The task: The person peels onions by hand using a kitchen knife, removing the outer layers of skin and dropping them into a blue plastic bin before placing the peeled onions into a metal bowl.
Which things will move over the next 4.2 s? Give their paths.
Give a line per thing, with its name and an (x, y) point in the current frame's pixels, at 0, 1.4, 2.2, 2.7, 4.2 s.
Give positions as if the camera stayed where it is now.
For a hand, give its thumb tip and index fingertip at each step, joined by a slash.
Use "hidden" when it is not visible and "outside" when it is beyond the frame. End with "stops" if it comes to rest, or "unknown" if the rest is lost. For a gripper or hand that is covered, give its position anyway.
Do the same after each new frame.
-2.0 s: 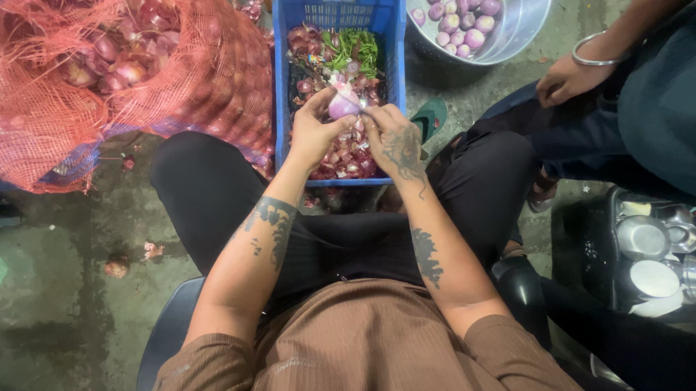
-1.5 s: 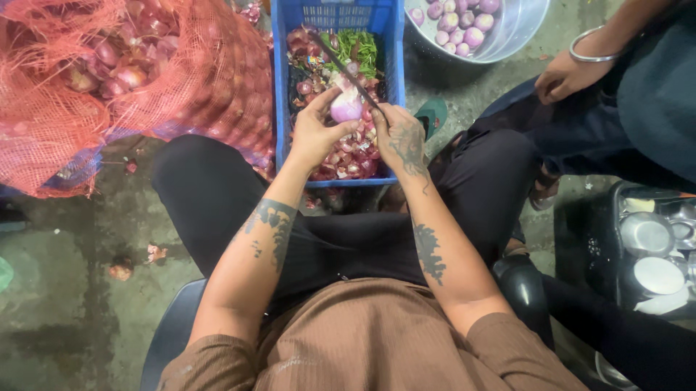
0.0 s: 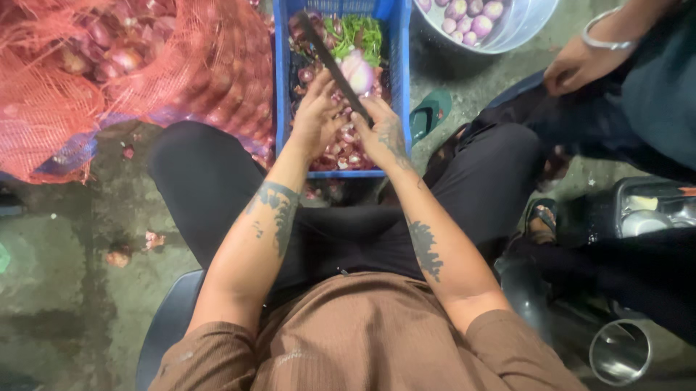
long kitchen knife: (339, 78) (360, 92) hidden hidden (365, 21)
pale purple onion: (357, 74) hidden hidden hidden (340, 30)
left hand: (332, 104)/(332, 72) (306, 75)/(305, 66) (318, 86)/(318, 75) (312, 97)/(313, 88) (347, 48)/(328, 17)
right hand: (354, 114)/(358, 97) (356, 119)/(370, 107) (356, 127)/(365, 126) (352, 134)/(361, 132) (381, 53)/(376, 39)

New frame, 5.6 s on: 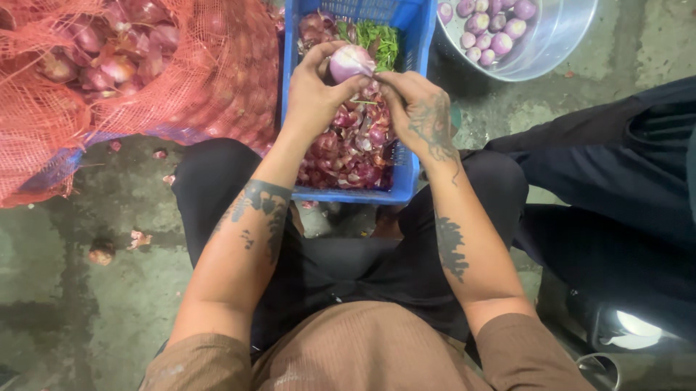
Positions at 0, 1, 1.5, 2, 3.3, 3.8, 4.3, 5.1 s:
long kitchen knife: (370, 74) (424, 46) (429, 45) (402, 50) (512, 79) (512, 50) (482, 21) (402, 54)
pale purple onion: (350, 64) (366, 76) (363, 77) (349, 73) (480, 28) (469, 19) hidden hidden
dark red onion: hidden hidden hidden hidden hidden hidden (164, 33) (364, 89)
left hand: (364, 81)/(348, 47) (372, 92)/(362, 53) (362, 87)/(362, 54) (352, 97)/(351, 34) (352, 91)/(333, 49) (140, 46)/(132, 45) (176, 39)/(168, 40) (360, 79)/(364, 67)
right hand: (385, 87)/(381, 75) (407, 74)/(412, 59) (413, 69)/(418, 60) (397, 86)/(400, 70) (502, 38)/(501, 41) (484, 63)/(496, 52) (450, 66)/(464, 54) (392, 105)/(403, 94)

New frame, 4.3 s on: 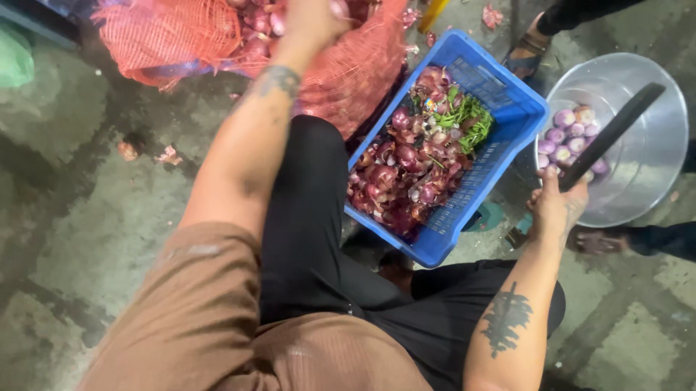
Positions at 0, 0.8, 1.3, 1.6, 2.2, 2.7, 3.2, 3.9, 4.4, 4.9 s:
long kitchen knife: (596, 150) (528, 140) (531, 145) (510, 126) (487, 144) (533, 144) (520, 129) (479, 175) (520, 147) (522, 142)
dark red onion: (335, 9) (479, 148) (499, 160) (500, 148) (483, 120) (499, 156) (497, 149) (471, 109) (490, 142) (497, 156)
left hand: (342, 20)/(333, 16) (485, 138)/(487, 131) (505, 170)/(512, 144) (506, 155)/(504, 126) (489, 126)/(492, 105) (502, 160)/(507, 142) (505, 155)/(507, 127) (484, 111)/(479, 97) (495, 154)/(494, 132) (499, 178)/(505, 141)
right hand: (549, 169)/(564, 165) (498, 174)/(507, 169) (477, 176)/(522, 167) (480, 171)/(507, 162) (464, 177)/(470, 169) (478, 175)/(521, 171) (476, 168)/(509, 170) (472, 184)/(471, 172) (525, 177)/(525, 171) (527, 175)/(529, 170)

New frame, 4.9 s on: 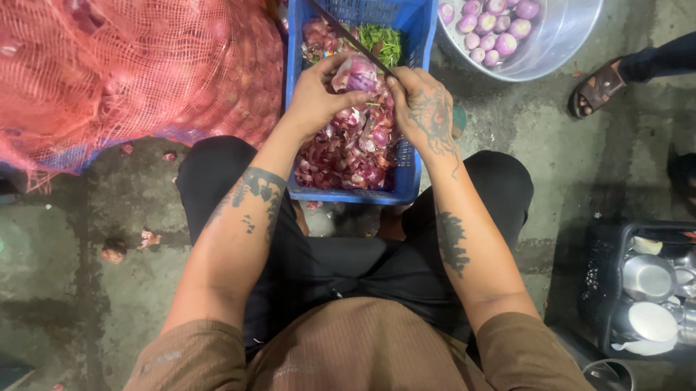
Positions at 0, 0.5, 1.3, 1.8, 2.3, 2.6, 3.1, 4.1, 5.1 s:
long kitchen knife: (364, 51) (397, 49) (389, 46) (360, 71) (350, 66) (374, 48) (364, 53) (401, 64) (394, 51)
dark red onion: (357, 78) (366, 94) (359, 85) (352, 75) (355, 76) (361, 81) (361, 80) (371, 94) (357, 82)
left hand: (368, 99)/(358, 58) (372, 121)/(366, 76) (369, 114)/(358, 60) (358, 95)/(349, 60) (358, 95)/(346, 60) (362, 103)/(355, 60) (363, 103)/(356, 63) (372, 116)/(367, 75) (367, 99)/(355, 70)
right hand: (390, 80)/(391, 73) (391, 83)/(399, 73) (398, 85)/(407, 68) (384, 87)/(382, 79) (382, 92)/(380, 82) (394, 79)/(394, 73) (390, 85)/(390, 77) (386, 85)/(383, 85) (396, 90)/(404, 73)

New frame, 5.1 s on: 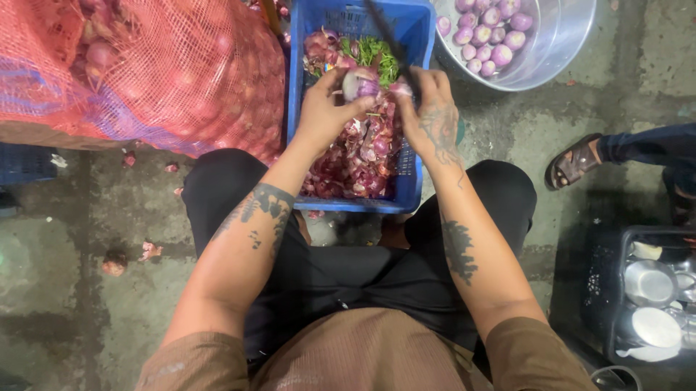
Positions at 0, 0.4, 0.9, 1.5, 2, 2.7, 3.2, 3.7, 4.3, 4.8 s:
long kitchen knife: (398, 54) (361, 69) (365, 71) (355, 61) (347, 67) (355, 90) (343, 80) (368, 77) (365, 64) (413, 49)
left hand: (371, 101)/(359, 72) (370, 105)/(359, 67) (366, 105)/(357, 70) (366, 107)/(356, 67) (361, 93)/(351, 62) (368, 106)/(356, 63) (368, 104)/(353, 63) (371, 107)/(354, 70) (369, 114)/(357, 65) (370, 119)/(366, 71)
right hand: (399, 93)/(408, 76) (393, 99)/(389, 84) (391, 102)/(386, 88) (380, 96)/(382, 88) (380, 99)/(381, 89) (379, 104)/(379, 93) (378, 102)/(381, 88) (384, 95)/(385, 86) (387, 92)/(388, 85) (400, 85)/(409, 71)

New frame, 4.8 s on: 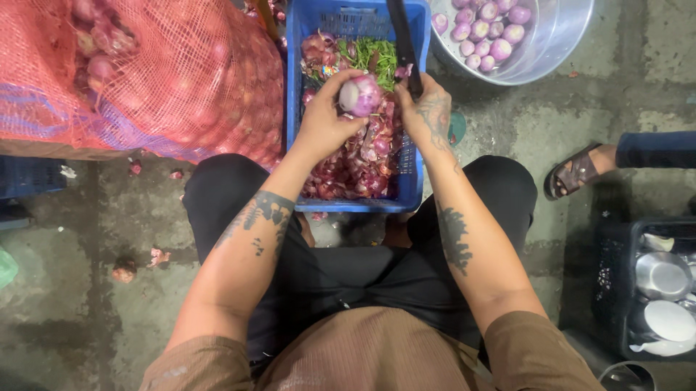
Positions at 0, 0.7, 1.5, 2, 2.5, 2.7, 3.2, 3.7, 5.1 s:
long kitchen knife: (406, 52) (369, 88) (370, 74) (394, 54) (371, 86) (370, 61) (411, 54) (403, 57) (416, 26)
dark red onion: (360, 96) (354, 88) (357, 94) (360, 91) (347, 87) (349, 90) (353, 92) (359, 97) (352, 86)
left hand: (366, 122)/(360, 75) (364, 110)/(351, 68) (366, 120)/(355, 73) (368, 114)/(359, 69) (364, 108)/(346, 69) (365, 112)/(347, 68) (364, 116)/(347, 69) (366, 120)/(355, 77) (363, 108)/(345, 64)
right hand: (394, 88)/(403, 74) (380, 101)/(381, 91) (378, 101)/(385, 90) (400, 93)/(409, 79) (384, 99)/(381, 88) (388, 90)/(390, 81) (396, 83)/(402, 81) (388, 87)/(397, 84) (379, 97)/(380, 88)

